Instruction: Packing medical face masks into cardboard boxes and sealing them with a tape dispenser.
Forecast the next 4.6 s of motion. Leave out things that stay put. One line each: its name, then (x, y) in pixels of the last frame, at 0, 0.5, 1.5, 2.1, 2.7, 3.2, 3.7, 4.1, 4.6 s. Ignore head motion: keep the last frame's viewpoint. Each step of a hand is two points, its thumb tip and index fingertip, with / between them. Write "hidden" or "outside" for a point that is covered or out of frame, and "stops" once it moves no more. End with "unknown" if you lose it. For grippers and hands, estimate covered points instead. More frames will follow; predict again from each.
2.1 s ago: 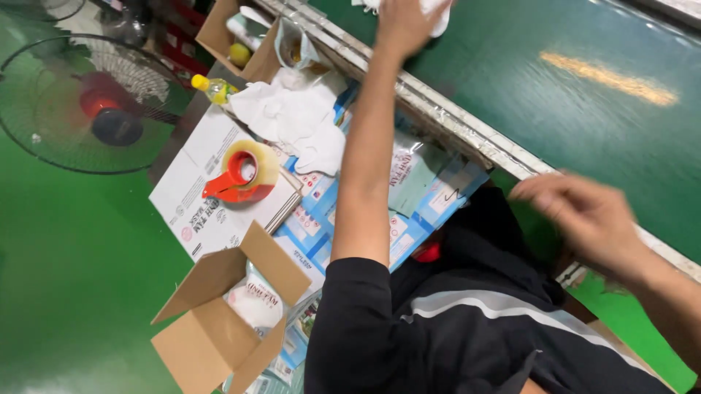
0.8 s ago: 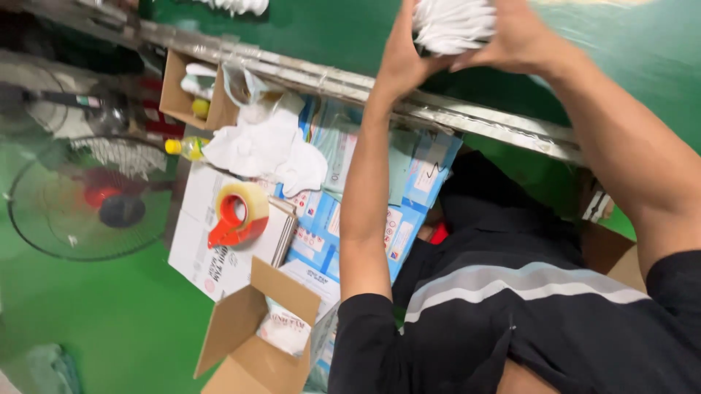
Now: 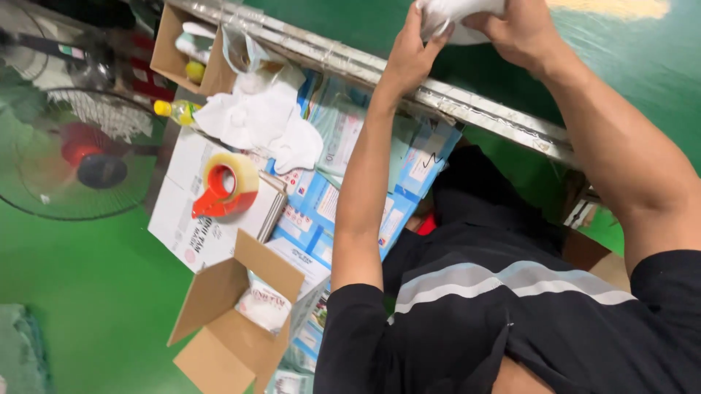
stack of white face masks: (460, 16) (374, 124) (383, 147) (400, 167) (387, 140) (391, 147) hidden hidden hidden
green and clear mask pouch: (359, 144) (348, 142) (330, 138) (310, 156) (362, 134) (360, 164) (411, 190) (366, 220) (376, 217)
left hand: (446, 32)/outside (333, 131)/(303, 116) (370, 164)/(375, 154) (374, 162)/(372, 156) (387, 164)/(397, 169) (378, 176)/(374, 169) (399, 200)/(383, 193) (384, 213)/(372, 207) (384, 212)/(373, 208)
right hand: (460, 30)/(464, 12) (420, 109)/(414, 104) (384, 124)/(382, 117) (370, 159)/(367, 131) (379, 152)/(375, 134) (415, 205)/(413, 179) (470, 159)/(466, 154) (402, 196)/(402, 190) (425, 188)/(399, 190)

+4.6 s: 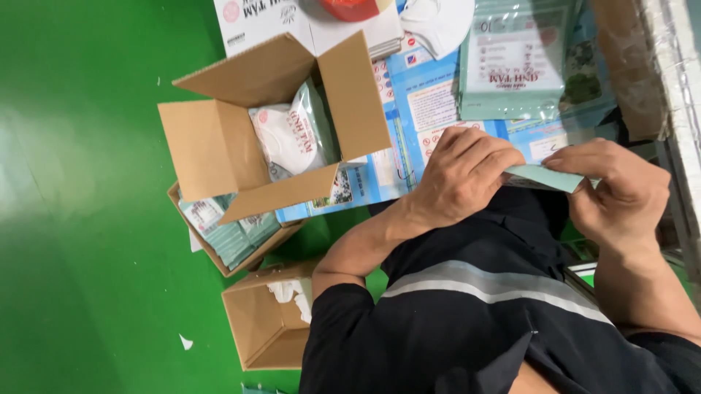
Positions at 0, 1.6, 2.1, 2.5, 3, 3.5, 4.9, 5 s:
stack of white face masks: hidden hidden (298, 127) (220, 137) stops
green and clear mask pouch: (543, 177) hidden (305, 125) (223, 134) stops
open brown cardboard box: (279, 131) (279, 131) (288, 131) (262, 134) (200, 127) stops
right hand: (580, 179)/(560, 162) (407, 168)/(401, 135) (361, 170)/(335, 160) (363, 156)/(326, 142) (617, 153)/(627, 107) (637, 160)/(665, 164) outside outside

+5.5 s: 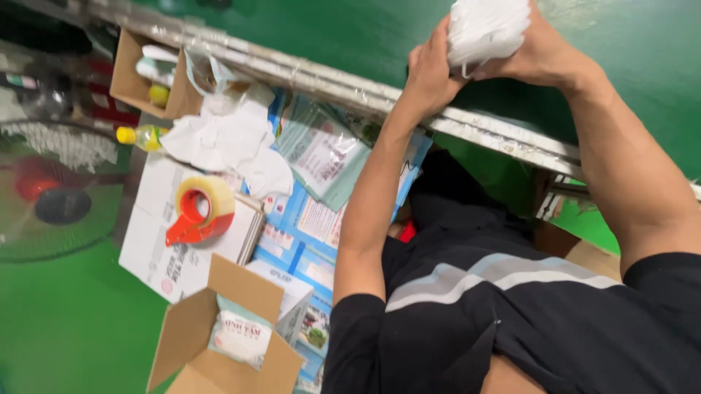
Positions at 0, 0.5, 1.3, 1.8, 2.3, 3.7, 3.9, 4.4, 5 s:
stack of white face masks: (486, 31) (482, 33) (372, 151) (362, 196) (352, 184) (381, 157) (376, 134) hidden hidden
green and clear mask pouch: (324, 153) (324, 153) (324, 153) (324, 153) (346, 145) (353, 127) (366, 137) (368, 221) (360, 229)
left hand: (473, 67)/(453, 12) (469, 55)/(442, 20) (351, 178)/(342, 171) (368, 213)/(358, 206) (343, 200)/(336, 187) (378, 176)/(384, 174) (352, 175)/(363, 162) (398, 208)/(392, 202) (384, 219)/(375, 214)
right hand: (476, 70)/(477, 32) (477, 59)/(489, 28) (381, 190)/(369, 168) (382, 204)/(364, 173) (389, 148)/(383, 147) (369, 143)/(371, 125) (372, 172)/(371, 154) (392, 212)/(393, 190) (392, 202)/(397, 196)

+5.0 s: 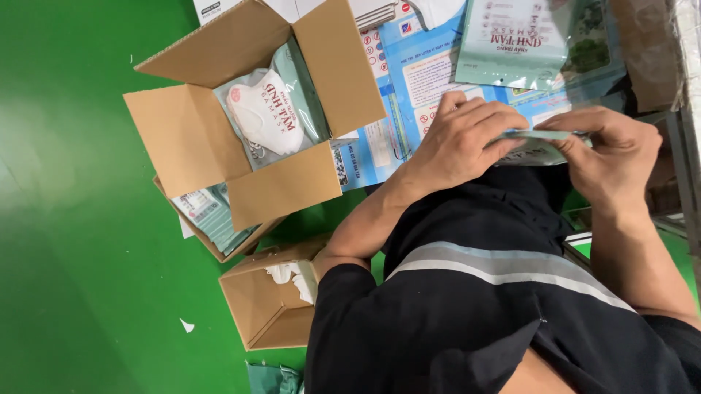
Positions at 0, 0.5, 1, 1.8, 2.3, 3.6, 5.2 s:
green and clear mask pouch: (539, 140) (540, 136) (537, 136) (563, 143) (542, 146) outside outside
open brown cardboard box: (257, 115) (257, 115) (257, 115) (257, 115) (257, 115) (257, 115) (233, 94)
left hand: (517, 140)/(520, 130) (531, 136)/(534, 117) (523, 135)/(525, 121) (516, 129)/(528, 120) (504, 130)/(506, 124) (498, 18)/outside (297, 140)/(285, 130)
right hand: (546, 130)/(555, 126) (566, 123)/(574, 125) (548, 124)/(554, 129) (551, 128)/(560, 114) (547, 121)/(552, 118) (545, 127)/(553, 129) (318, 130)/(320, 51)

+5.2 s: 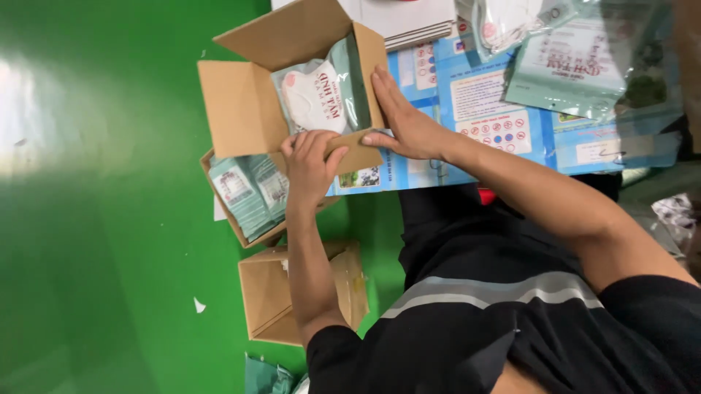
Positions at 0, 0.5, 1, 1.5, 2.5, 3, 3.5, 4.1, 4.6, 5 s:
stack of white face masks: hidden hidden hidden hidden outside outside (571, 128) (531, 114) (559, 127) (549, 153)
green and clear mask pouch: (572, 60) (572, 60) (572, 60) (572, 60) (572, 60) (572, 60) (572, 60) (605, 53) (587, 61) (611, 60)
open brown cardboard box: (301, 96) (336, 93) stops
left hand: (345, 150)/(335, 139) (426, 146)/(416, 112) unknown
right hand: (366, 142)/(381, 74) (684, 175)/(676, 151) outside (668, 140)/(683, 85) outside outside outside (577, 120)/(573, 104) (590, 101)/(597, 98) (578, 137)/(595, 122)

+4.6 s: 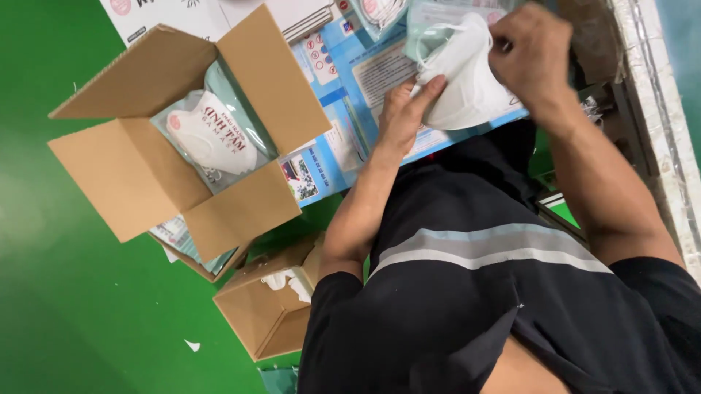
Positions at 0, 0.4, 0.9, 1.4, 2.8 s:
stack of white face masks: (466, 77) (462, 108) (481, 73) (530, 68) hidden
green and clear mask pouch: (460, 22) (473, 36) outside (527, 63) (525, 139)
left hand: (440, 83)/(443, 72) (440, 89)/(441, 80) (451, 96)/(450, 90) (453, 91)/(461, 72) (482, 122)/(488, 109)
right hand: (486, 44)/(491, 39) (479, 94)/(489, 79) (518, 54)/(526, 20) (457, 119)/(458, 93) (535, 117)/(531, 110)

